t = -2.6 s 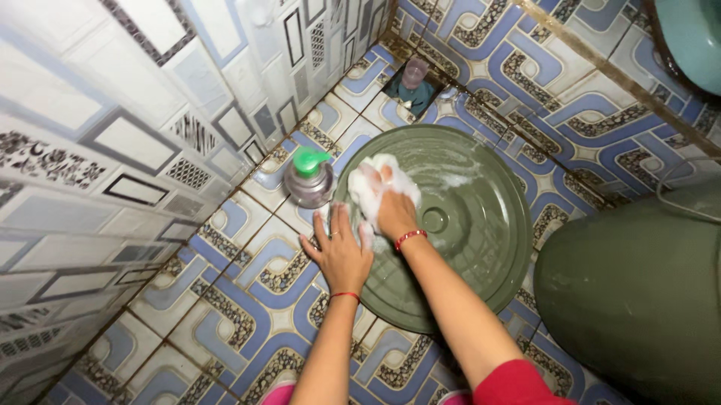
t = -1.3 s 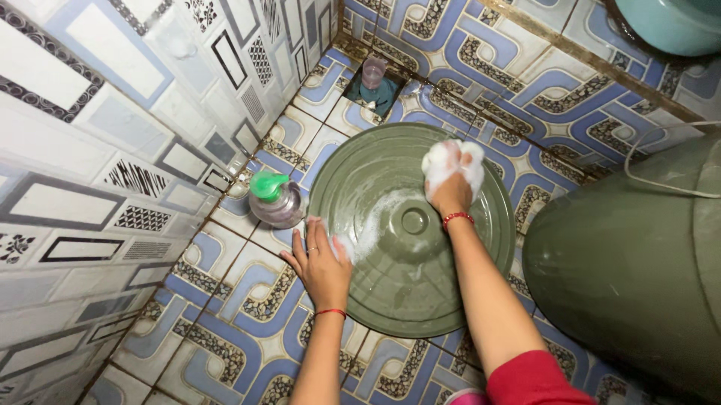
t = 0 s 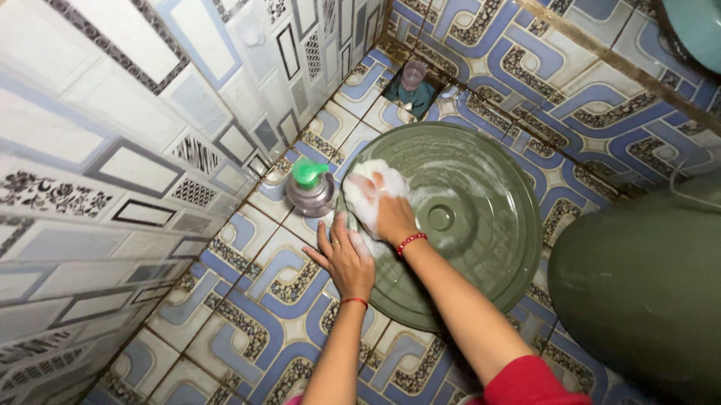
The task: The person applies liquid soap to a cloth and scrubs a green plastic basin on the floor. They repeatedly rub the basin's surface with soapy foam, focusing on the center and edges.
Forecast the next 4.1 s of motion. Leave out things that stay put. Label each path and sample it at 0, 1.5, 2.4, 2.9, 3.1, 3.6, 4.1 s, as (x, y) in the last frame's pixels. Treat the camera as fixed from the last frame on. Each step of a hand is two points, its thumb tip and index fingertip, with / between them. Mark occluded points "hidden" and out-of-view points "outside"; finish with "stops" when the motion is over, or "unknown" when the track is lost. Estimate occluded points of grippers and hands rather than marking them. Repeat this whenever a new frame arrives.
soapy white and green scrubbing cloth: (373, 189) (451, 158) (500, 174) (437, 137) (412, 142) (378, 172) (372, 218)
left hand: (355, 232)/(342, 214) (373, 236)/(365, 215) (373, 233)/(368, 210) (374, 232)/(369, 209) (373, 231)/(369, 208) (366, 227)/(358, 209) (357, 227)/(338, 206)
right hand: (357, 204)/(347, 183) (432, 165)/(441, 138) (482, 165)/(500, 155) (422, 132)/(436, 116) (394, 135)/(402, 123) (354, 186)/(356, 167) (361, 241)/(354, 222)

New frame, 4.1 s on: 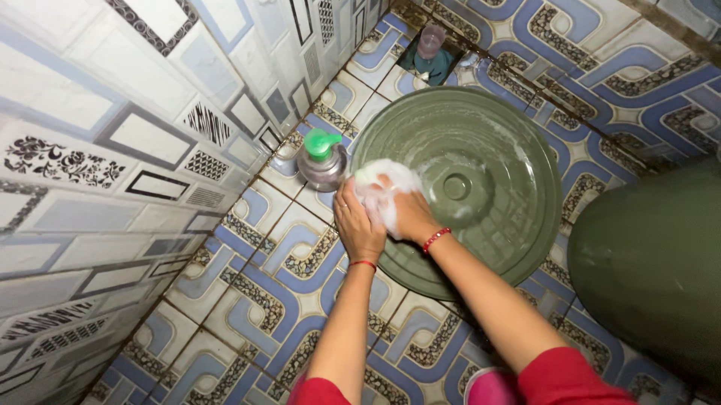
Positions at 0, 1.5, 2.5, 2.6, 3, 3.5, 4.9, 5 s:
soapy white and green scrubbing cloth: (385, 189) (387, 220) (401, 207) (398, 192) (394, 179) (428, 230) (521, 178) (522, 170)
left hand: (371, 197)/(351, 177) (351, 195)/(350, 165) (362, 206)/(364, 184) (360, 205)/(361, 181) (360, 199)/(357, 172) (377, 215)/(364, 179) (394, 210)/(406, 181) (395, 210)/(407, 182)
right hand: (374, 212)/(366, 194) (373, 237)/(367, 227) (376, 220)/(375, 205) (370, 202)/(371, 187) (366, 185)/(370, 167) (407, 246)/(405, 231) (502, 178)/(507, 164) (501, 168)/(507, 157)

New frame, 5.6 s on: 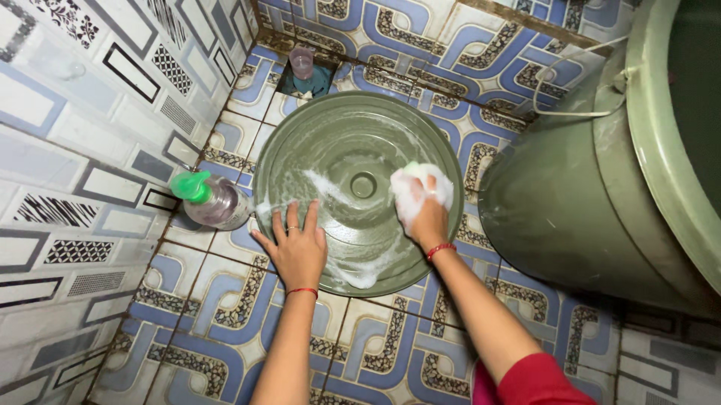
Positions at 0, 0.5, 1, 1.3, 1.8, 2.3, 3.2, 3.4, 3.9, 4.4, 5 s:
soapy white and green scrubbing cloth: (420, 190) (370, 239) (386, 177) (375, 179) (362, 180) (372, 187) (364, 184) (365, 185) (413, 193) (381, 138) (326, 156)
left hand: (316, 228)/(314, 202) (316, 229)/(314, 202) (317, 231)/(314, 204) (319, 230)/(315, 204) (331, 223)/(316, 200) (339, 220)/(320, 196) (338, 222)/(317, 196) (339, 222)/(318, 196) (341, 221)/(319, 195) (349, 223)/(320, 193) (353, 225)/(304, 195)
right hand: (400, 200)/(402, 180) (351, 253)/(348, 240) (366, 180)/(367, 168) (356, 187)/(351, 179) (346, 176)/(349, 176) (354, 199)/(355, 196) (352, 175)/(354, 171) (346, 188)/(347, 183) (388, 198)/(391, 184) (363, 145)/(364, 141) (305, 177)/(304, 163)

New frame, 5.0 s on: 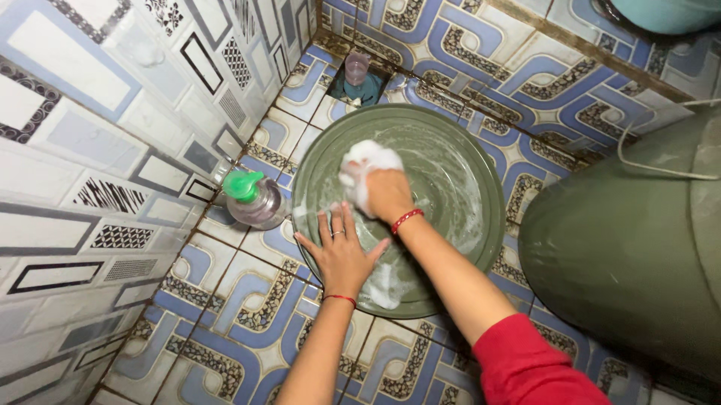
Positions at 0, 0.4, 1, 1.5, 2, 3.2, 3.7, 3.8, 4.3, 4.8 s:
soapy white and green scrubbing cloth: (370, 169) (364, 158) (439, 135) (473, 179) (470, 175) (337, 155) (413, 129) (417, 128) (473, 172) (481, 204)
left hand: (387, 242)/(341, 205) (387, 241)/(349, 204) (388, 237)/(355, 201) (389, 238)/(355, 201) (399, 237)/(356, 198) (392, 239)/(357, 211) (403, 237)/(353, 195) stops
right hand: (346, 187)/(346, 173) (349, 171)/(341, 160) (417, 140)/(421, 118) (451, 175)/(465, 155) (446, 173)/(470, 149) (322, 169)/(315, 141) (387, 130)/(398, 110) (393, 131)/(403, 115) (449, 167)/(456, 164) (456, 198)/(467, 191)

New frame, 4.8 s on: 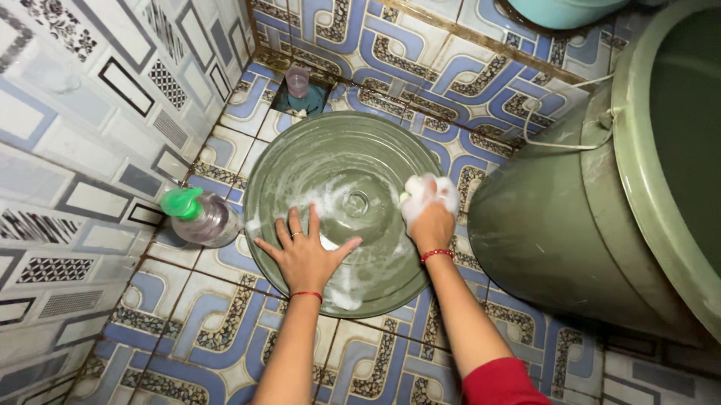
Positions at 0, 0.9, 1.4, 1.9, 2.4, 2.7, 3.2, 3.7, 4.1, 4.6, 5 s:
soapy white and green scrubbing cloth: (428, 197) (408, 147) (435, 193) (419, 249) (363, 282) (396, 273) (438, 220) (410, 276) (360, 298) (322, 292) (359, 303)
left hand: (359, 241)/(310, 204) (382, 226)/(362, 211) (383, 224)/(359, 209) (377, 229)/(364, 208) (351, 242)/(355, 216) (350, 244)/(352, 214) (347, 247)/(350, 217) stops
right hand: (404, 195)/(414, 187) (391, 147)/(389, 143) (411, 192)/(416, 191) (394, 252)/(403, 231) (344, 297)/(340, 272) (381, 290)/(372, 267) (412, 223)/(417, 220) (393, 288)/(388, 268) (347, 313)/(337, 292) (303, 312)/(299, 288) (348, 322)/(340, 309)

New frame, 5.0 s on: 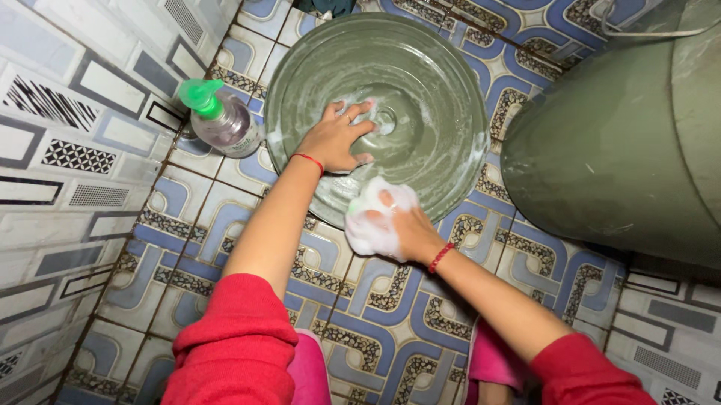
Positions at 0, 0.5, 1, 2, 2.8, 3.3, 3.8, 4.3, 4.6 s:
soapy white and green scrubbing cloth: (380, 217) (439, 178) (434, 168) (343, 175) (439, 145) (441, 83) (439, 46) (469, 110) (467, 136)
left hand: (366, 162)/(373, 130) (362, 161)/(375, 131) (357, 156)/(377, 124) (356, 131)/(370, 120) (390, 151)/(378, 121) (401, 142)/(380, 115) (406, 138)/(373, 111) (406, 138)/(372, 114) (402, 140)/(380, 114)
right hand: (366, 234)/(360, 221) (423, 190)/(416, 177) (419, 179)/(411, 158) (328, 181)/(326, 165) (420, 154)/(423, 125) (420, 85)/(431, 63) (413, 48)/(425, 26) (445, 104)/(451, 102) (455, 135)/(464, 116)

